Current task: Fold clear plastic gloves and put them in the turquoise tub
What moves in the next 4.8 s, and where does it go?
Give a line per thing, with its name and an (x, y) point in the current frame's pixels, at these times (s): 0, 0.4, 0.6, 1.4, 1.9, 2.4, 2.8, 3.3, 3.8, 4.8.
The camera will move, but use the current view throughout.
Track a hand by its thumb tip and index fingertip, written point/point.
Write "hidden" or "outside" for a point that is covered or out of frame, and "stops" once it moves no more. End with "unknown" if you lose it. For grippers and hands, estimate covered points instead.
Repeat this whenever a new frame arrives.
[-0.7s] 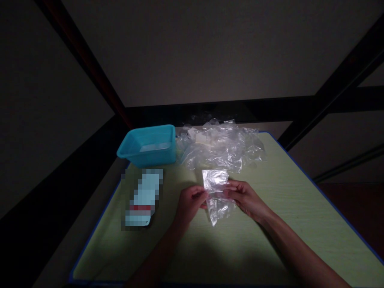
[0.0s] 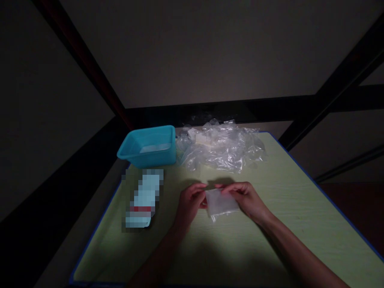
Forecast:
left hand: (208, 193)/(207, 187) (207, 186)/(206, 191) (211, 189)/(208, 194) (210, 191)/(208, 195) (210, 190)/(208, 195) (209, 187)/(203, 186) (215, 196)/(215, 188) (215, 195)/(212, 185) (216, 198)/(213, 185) (215, 197)/(212, 182)
right hand: (223, 191)/(221, 193) (224, 191)/(222, 194) (224, 190)/(219, 186) (222, 188)/(220, 175) (223, 188)/(219, 175) (223, 185)/(220, 173) (226, 185)/(223, 173) (223, 190)/(228, 187) (221, 193)/(219, 186) (221, 198)/(217, 186)

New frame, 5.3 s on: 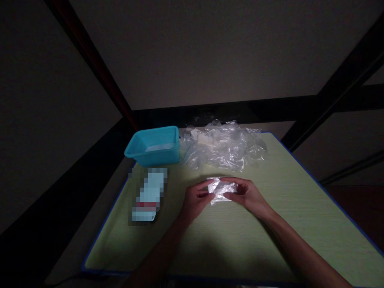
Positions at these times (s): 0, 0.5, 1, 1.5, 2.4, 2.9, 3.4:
left hand: (219, 196)/(215, 181) (217, 196)/(213, 178) (217, 196)/(210, 173) (215, 193)/(216, 183) stops

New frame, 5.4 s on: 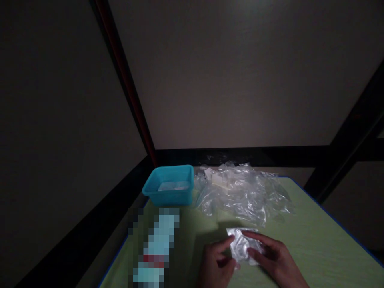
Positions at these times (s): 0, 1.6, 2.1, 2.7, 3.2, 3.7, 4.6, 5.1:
folded clear plastic glove: (243, 246) hidden hidden (237, 208) (199, 180) (188, 181) (192, 187) (186, 193)
left hand: (235, 261)/(229, 238) (181, 195)/(177, 195) (180, 196)/(177, 200) (181, 200)/(177, 206) (181, 199)/(179, 205) (180, 195)/(182, 204) (192, 203)/(191, 201) unknown

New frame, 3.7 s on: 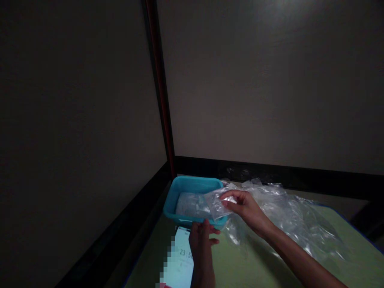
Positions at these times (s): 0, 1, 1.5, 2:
folded clear plastic glove: (220, 202) (222, 210) (219, 218) (216, 218)
left hand: (207, 217)/(206, 225) (221, 229)/(218, 224) unknown
right hand: (221, 202)/(220, 200) (232, 222)/(224, 201) (224, 239)/(218, 213) (233, 219)/(233, 215)

